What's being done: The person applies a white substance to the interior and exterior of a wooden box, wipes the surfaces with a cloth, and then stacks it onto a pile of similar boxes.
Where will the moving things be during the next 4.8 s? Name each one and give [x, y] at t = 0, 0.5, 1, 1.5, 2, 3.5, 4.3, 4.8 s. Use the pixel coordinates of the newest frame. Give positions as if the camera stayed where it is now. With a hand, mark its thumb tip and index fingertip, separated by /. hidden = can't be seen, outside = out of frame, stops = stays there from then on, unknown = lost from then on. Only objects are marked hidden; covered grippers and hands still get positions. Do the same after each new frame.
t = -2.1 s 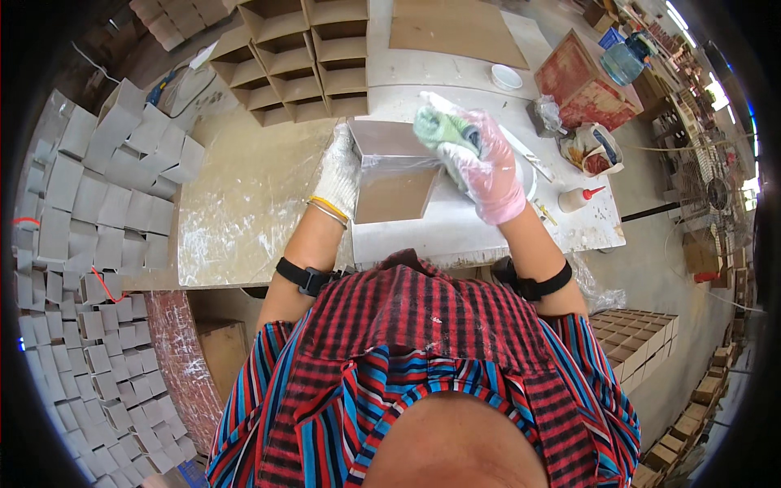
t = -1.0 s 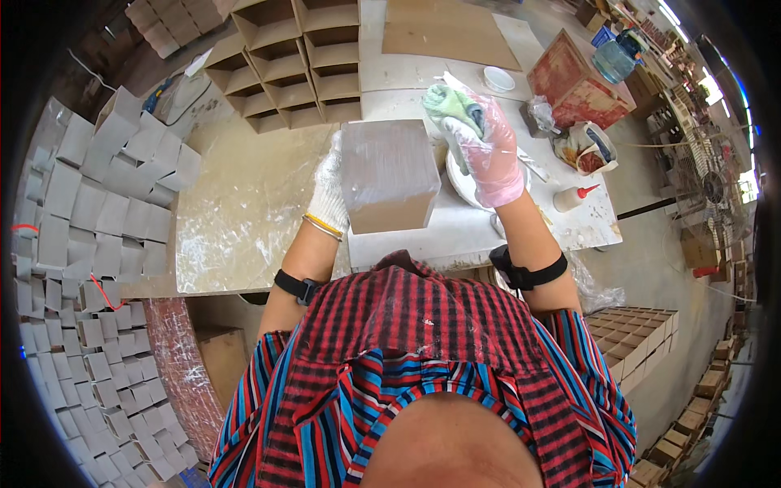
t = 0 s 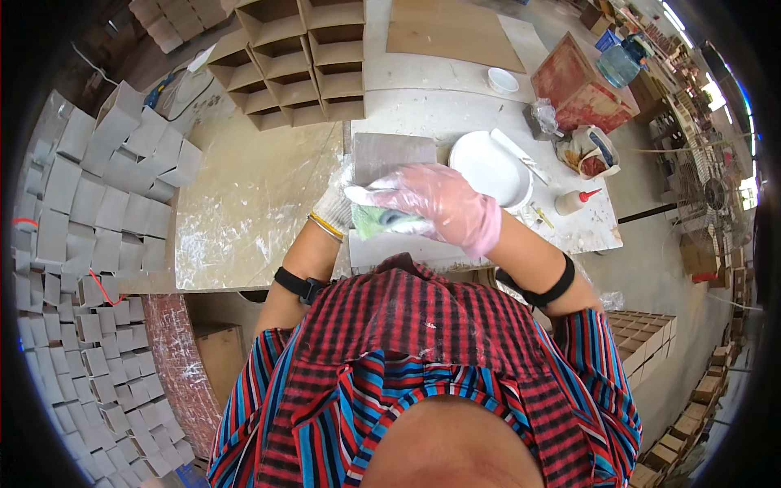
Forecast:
open square wooden box: [390, 162] [388, 209] [392, 184] [362, 191] [345, 187] [379, 134] [379, 176] [390, 166]
folded light green cloth: [382, 220] [362, 191] [488, 168] [485, 188] [489, 185] [399, 177] [348, 108] [363, 89]
left hand: [392, 184]/[401, 160] [370, 160]/[389, 162] [354, 176]/[371, 164] [328, 192]/[345, 180] [307, 193]/[329, 180] [343, 129]/[362, 121] [346, 153]/[363, 148] [351, 144]/[372, 141]
right hand: [396, 210]/[372, 180] [377, 187]/[351, 161] [484, 165]/[495, 150] [484, 193]/[492, 181] [485, 185]/[488, 173] [416, 175]/[408, 138] [349, 134]/[335, 93] [364, 121]/[347, 82]

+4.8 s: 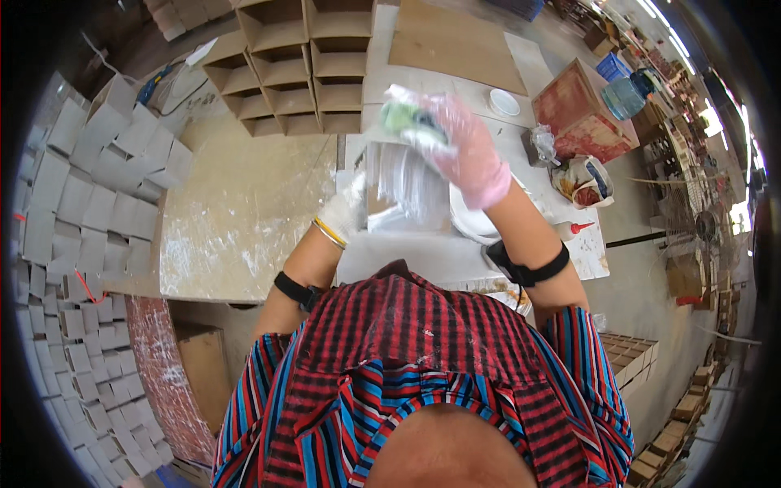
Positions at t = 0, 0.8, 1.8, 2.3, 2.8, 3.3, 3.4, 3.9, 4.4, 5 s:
open square wooden box: [406, 188] [406, 194] [381, 175] [389, 162] [393, 161] [386, 192] [395, 201] [395, 185] [369, 165] [359, 144]
folded light green cloth: [408, 120] [418, 105] [419, 157] [398, 203] [375, 215] [392, 193] [400, 170] [446, 136] [445, 150] [412, 158]
left hand: [371, 162]/[389, 160] [372, 153]/[389, 159] [347, 137]/[376, 135] [360, 144]/[380, 150] [385, 177]/[397, 175] [357, 158]/[374, 159] [358, 163]/[378, 166] [355, 164]/[371, 156] [328, 145]/[358, 139] [344, 134]/[358, 124]
right hand: [403, 151]/[395, 110] [412, 119]/[405, 79] [423, 171]/[414, 129] [408, 207]/[385, 176] [384, 230]/[356, 193] [401, 198]/[382, 164] [403, 179]/[387, 143] [450, 121]/[442, 119] [449, 136]/[438, 130] [411, 175]/[412, 133]

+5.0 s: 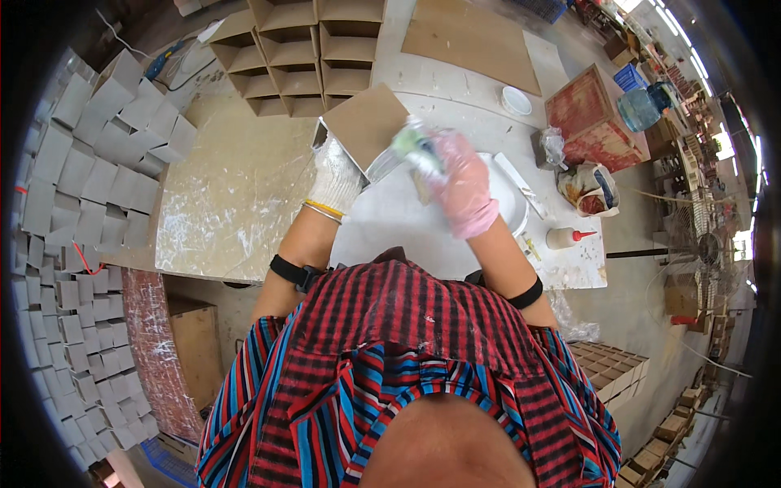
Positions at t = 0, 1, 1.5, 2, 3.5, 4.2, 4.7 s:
open square wooden box: [365, 132] [372, 142] [392, 167] [347, 170] [419, 178] [411, 186] [396, 179]
folded light green cloth: [416, 150] [412, 169] [405, 125] [469, 196] [438, 114] [423, 102] [404, 150]
left hand: [351, 121]/[366, 112] [347, 115]/[381, 116] [365, 135]/[386, 139] [314, 148]/[347, 142] [390, 143]/[407, 147] [383, 150]/[400, 153] [374, 127]/[400, 134]
right hand: [414, 166]/[418, 124] [420, 172]/[408, 139] [406, 142]/[397, 109] [473, 191]/[472, 178] [421, 146]/[425, 106] [414, 124]/[419, 86] [413, 172]/[402, 131]

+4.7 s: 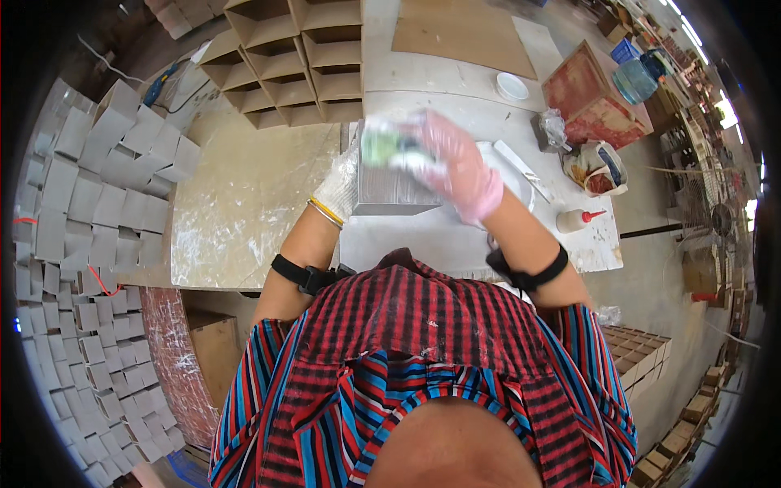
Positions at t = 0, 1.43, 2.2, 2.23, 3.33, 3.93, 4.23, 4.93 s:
open square wooden box: [395, 177] [397, 178] [405, 181] [406, 181] [404, 169] [386, 141] [387, 137] [377, 128]
folded light green cloth: [388, 146] [450, 128] [445, 115] [447, 113] [458, 128] [446, 135] [448, 130] [421, 148]
left hand: [368, 129]/[394, 134] [363, 148]/[384, 146] [368, 147]/[389, 153] [370, 146]/[391, 151] [375, 152]/[393, 145] [357, 131]/[386, 122] [365, 127]/[393, 115] [357, 118]/[377, 108]
right hand: [401, 167]/[384, 129] [447, 137]/[445, 105] [438, 138]/[434, 101] [436, 142]/[431, 104] [465, 112]/[454, 108] [441, 149]/[440, 119] [444, 159]/[440, 117] [424, 170]/[421, 132]

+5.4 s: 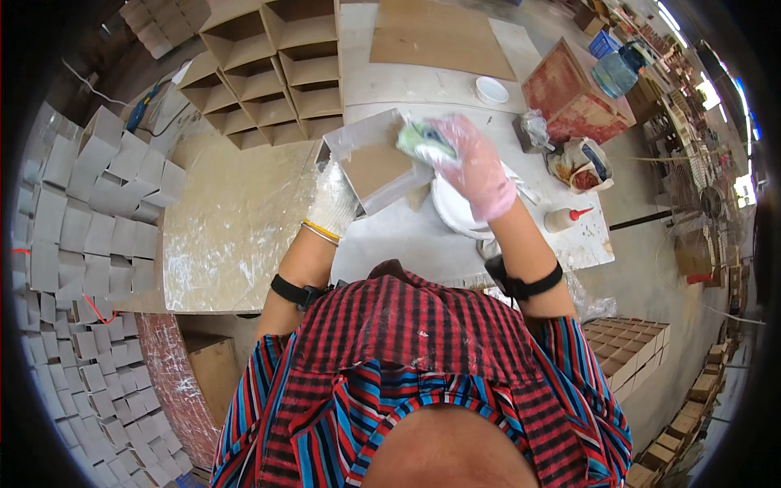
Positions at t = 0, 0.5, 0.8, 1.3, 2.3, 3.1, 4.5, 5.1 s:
open square wooden box: [376, 162] [380, 170] [379, 175] [378, 175] [387, 190] [399, 186] [379, 183] [378, 180]
folded light green cloth: [422, 140] [414, 129] [415, 133] [390, 164] [370, 178] [385, 112] [413, 147] [398, 210]
left hand: [339, 141]/[366, 135] [353, 149]/[375, 152] [385, 183]/[381, 170] [382, 181]/[385, 169] [372, 161]/[387, 160] [369, 159]/[384, 158] [346, 147]/[363, 148] [357, 157]/[378, 159]
right hand: [428, 153]/[423, 121] [411, 159]/[406, 127] [410, 164]/[405, 132] [401, 183]/[389, 153] [382, 187]/[360, 160] [390, 137]/[380, 105] [411, 165]/[407, 132] [411, 215]/[395, 184]

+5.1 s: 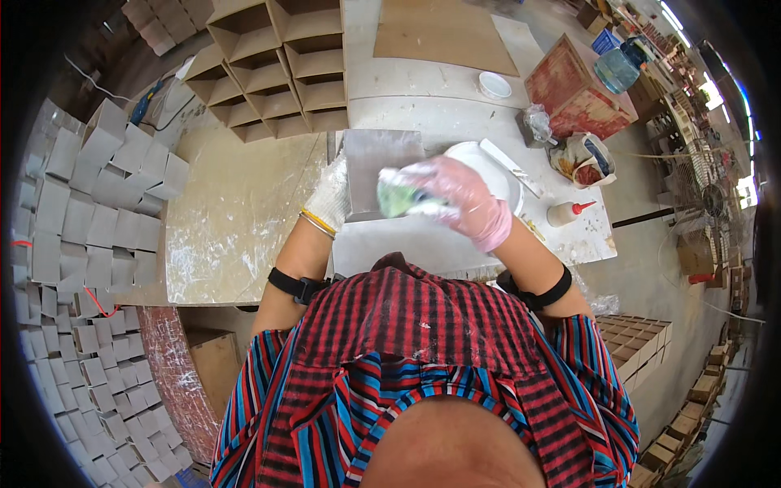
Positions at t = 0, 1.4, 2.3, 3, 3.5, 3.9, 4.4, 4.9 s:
open square wooden box: [382, 171] [389, 183] [380, 175] [371, 165] [383, 168] [393, 179] [399, 191] [379, 171]
folded light green cloth: [403, 196] [435, 103] [368, 185] [448, 126] [435, 147] [444, 127] [393, 107] [438, 106]
left hand: [361, 148]/[382, 150] [352, 151]/[378, 156] [341, 134]/[375, 137] [332, 157]/[351, 146] [335, 150]/[353, 143] [354, 152]/[370, 149] [364, 167]/[382, 166] [370, 187]/[378, 166]
right hand: [415, 202]/[400, 171] [428, 104]/[430, 82] [380, 192]/[353, 167] [454, 110]/[444, 111] [440, 132]/[425, 131] [438, 124]/[441, 109] [396, 120]/[387, 84] [431, 101]/[436, 78]

